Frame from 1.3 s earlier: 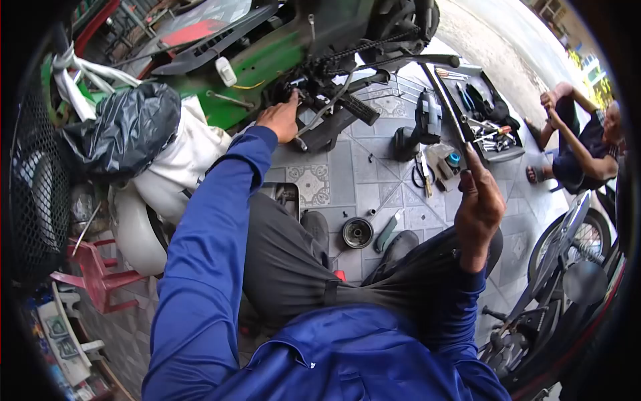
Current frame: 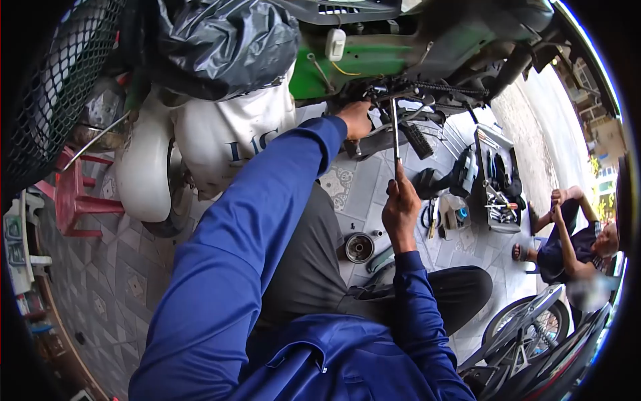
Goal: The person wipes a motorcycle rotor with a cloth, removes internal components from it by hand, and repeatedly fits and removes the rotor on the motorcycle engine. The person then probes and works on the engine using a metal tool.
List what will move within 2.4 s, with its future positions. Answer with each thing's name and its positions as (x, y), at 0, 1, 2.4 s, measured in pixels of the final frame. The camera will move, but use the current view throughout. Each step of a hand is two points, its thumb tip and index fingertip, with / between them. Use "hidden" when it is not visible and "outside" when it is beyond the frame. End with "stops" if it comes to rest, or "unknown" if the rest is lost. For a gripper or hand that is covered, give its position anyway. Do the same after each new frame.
left hand: (365, 122)/(366, 103) (363, 123)/(366, 108) (352, 116)/(372, 90)
right hand: (396, 184)/(399, 161) (397, 181)/(396, 154) (438, 317)/(445, 311)

